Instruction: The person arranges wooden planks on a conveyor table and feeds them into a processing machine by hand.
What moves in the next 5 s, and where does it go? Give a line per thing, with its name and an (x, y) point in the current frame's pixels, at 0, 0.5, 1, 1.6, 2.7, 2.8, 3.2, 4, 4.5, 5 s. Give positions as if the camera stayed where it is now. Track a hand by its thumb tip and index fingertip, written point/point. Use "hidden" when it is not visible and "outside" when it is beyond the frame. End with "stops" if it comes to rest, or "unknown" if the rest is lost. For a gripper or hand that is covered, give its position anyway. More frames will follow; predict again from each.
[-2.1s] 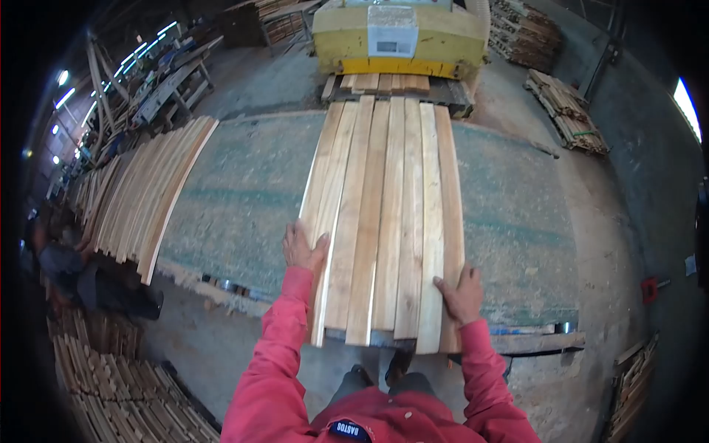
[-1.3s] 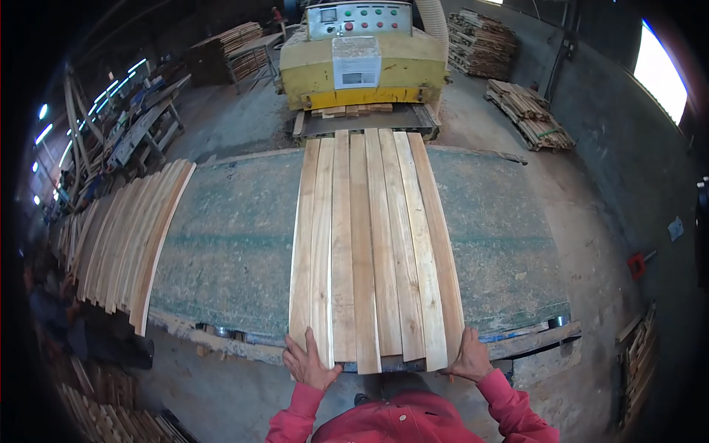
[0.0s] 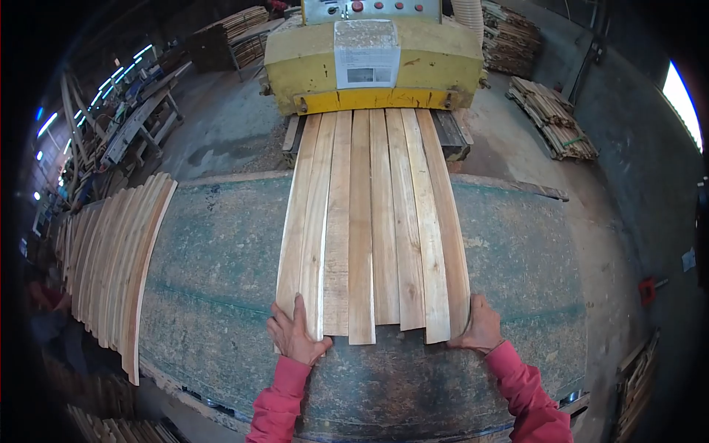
batch of wooden planks: (371, 216) (363, 203) (357, 197) (356, 180) (328, 149) stops
batch of wooden planks: (128, 268) (128, 268) (128, 268) (128, 268) (128, 268) (128, 268) (128, 268) (150, 286) (165, 290) (256, 325)
left hand: (325, 343)/(296, 296) (317, 311)/(291, 268) (315, 289)/(291, 249) (314, 260)/(290, 219) (212, 440)/(209, 437) outside/(197, 442) (144, 412)/(146, 414) (106, 324)/(100, 322) (127, 318)/(120, 323) (200, 366)/(184, 365)
right hand: (448, 341)/(473, 304) (435, 312)/(461, 275) (426, 286)/(451, 249) (416, 254)/(443, 217) (287, 429)/(307, 432) (253, 439)/(271, 439) (167, 415)/(176, 421) (133, 343)/(147, 332) (153, 370)/(171, 354) outside/(326, 431)

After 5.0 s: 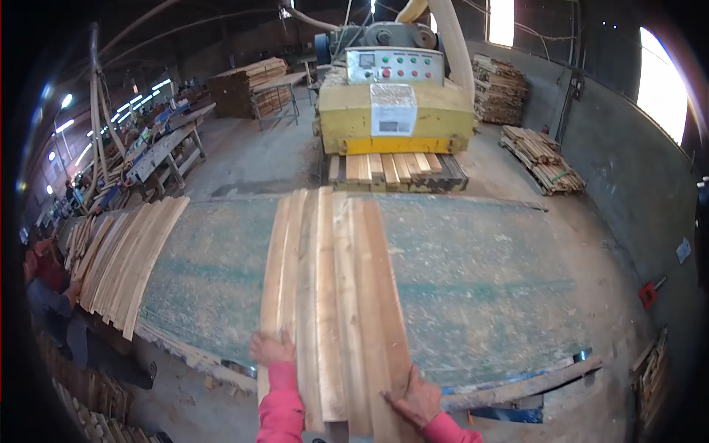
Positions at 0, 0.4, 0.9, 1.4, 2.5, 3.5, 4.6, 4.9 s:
batch of wooden planks: (330, 305) (399, 311) (396, 329) (400, 309) (402, 298) (384, 298) (384, 306) (384, 306)
narrow pale wooden plank: hidden hidden hidden hidden (427, 300) (390, 297) (319, 372) (334, 330)
left hand: (283, 329)/(260, 333) (357, 349)/(329, 328) outside/(440, 424) (440, 420)/(443, 394) (387, 412)/(381, 388) (380, 424)/(374, 396) (282, 347)/(282, 321) (270, 379)/(256, 365)
right hand: (383, 395)/(419, 365) (445, 398)/(478, 365) outside/(472, 415) (445, 430)/(474, 385) (393, 339)/(419, 319) (382, 321)/(408, 302) (415, 410)/(426, 389) (437, 317)/(448, 292)

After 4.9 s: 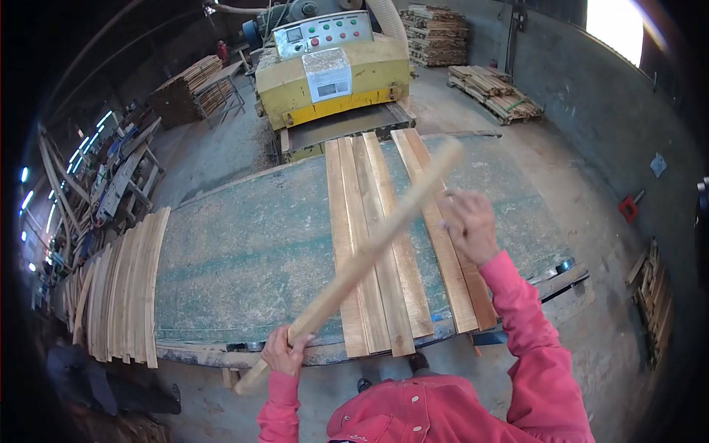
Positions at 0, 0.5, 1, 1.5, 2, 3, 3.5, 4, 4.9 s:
batch of wooden planks: (393, 238) (388, 231) (374, 228) (370, 224) (360, 204) (334, 154) (319, 139) stops
narrow pale wooden plank: (352, 269) (316, 237) (324, 222) (316, 217) (309, 202) (292, 150) (285, 152) hidden hidden
batch of wooden planks: (135, 288) (135, 288) (135, 288) (135, 288) (135, 288) (135, 288) (135, 288) (135, 288) (220, 281)
light wooden plank: hidden hidden hidden hidden hidden hidden (212, 267) (212, 267) (225, 260)
left hand: (308, 336)/(291, 327) (320, 260)/(304, 261) (337, 266)/(311, 251) (388, 345)/(346, 309) (373, 306)/(339, 270) (333, 201)/(315, 181) (261, 338)/(249, 330) (164, 374)/(175, 381) (160, 332)/(152, 334)
right hand: (441, 224)/(444, 201) (458, 244)/(468, 239) (432, 257)/(446, 237) (443, 323)/(460, 279) (430, 286)/(445, 248) (376, 181)/(390, 161) (388, 290)/(393, 289) (257, 338)/(267, 334) (212, 314)/(229, 293)

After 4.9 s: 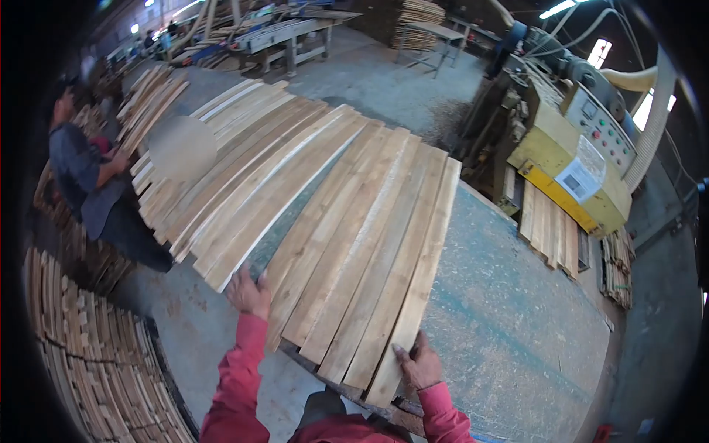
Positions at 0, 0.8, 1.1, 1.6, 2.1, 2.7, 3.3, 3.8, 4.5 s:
batch of wooden planks: (363, 255) (498, 345) (537, 377) (524, 432) (501, 425) (550, 382) (560, 340) (559, 287) (549, 265)
light wooden plank: (428, 277) (475, 329) (516, 366) (528, 404) (532, 401) (545, 376) (558, 346) (565, 298) (563, 281)
left hand: (263, 277)/(246, 266) (374, 327)/(344, 318) (441, 367)/(419, 356) outside/(485, 430) outside/(461, 426) outside/(470, 416) (483, 416)/(496, 380) (503, 356)/(517, 314) (512, 329)/(521, 285)
right hand: (396, 347)/(421, 329) (481, 403)/(497, 378) (502, 434)/(521, 415) outside outside outside (514, 436)/(543, 414) (542, 372)/(565, 352) (547, 344)/(568, 326)

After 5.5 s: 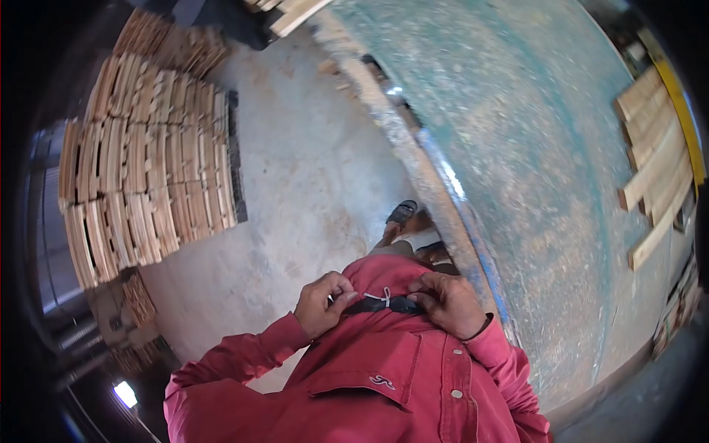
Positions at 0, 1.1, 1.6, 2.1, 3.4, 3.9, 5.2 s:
light wooden plank: (662, 221) (662, 221) (662, 221) (662, 221) hidden (672, 200) (683, 132)
left hand: (353, 296)/(350, 292) (337, 239)/(332, 241) (317, 304)/(326, 290) (319, 284)/(327, 275) unknown
right hand: (412, 299)/(413, 290) (336, 311)/(359, 294) (333, 298)/(346, 294) (314, 287)/(316, 277) unknown

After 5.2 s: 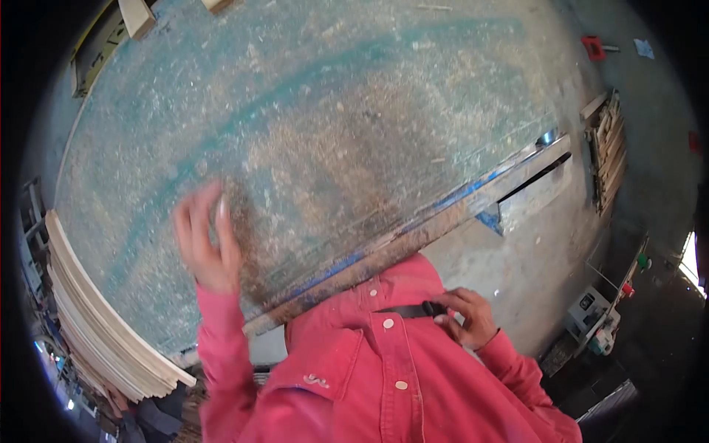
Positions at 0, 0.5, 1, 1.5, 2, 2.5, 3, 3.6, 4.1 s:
left hand: (223, 206)/(219, 186) (327, 344)/(323, 342) (310, 367)/(311, 369) (313, 366)/(313, 367) (335, 356)/(337, 349) (361, 357)/(355, 351) (342, 354)/(335, 347) (270, 405)/(268, 402) (257, 414)/(256, 411)
right hand: (437, 320)/(437, 299) (397, 301)/(396, 299) (344, 338)/(348, 331) (399, 313)/(399, 306) (418, 327)/(410, 327) (404, 321)/(402, 319) (396, 317)/(397, 317) (346, 409)/(341, 397) (353, 401)/(340, 394)

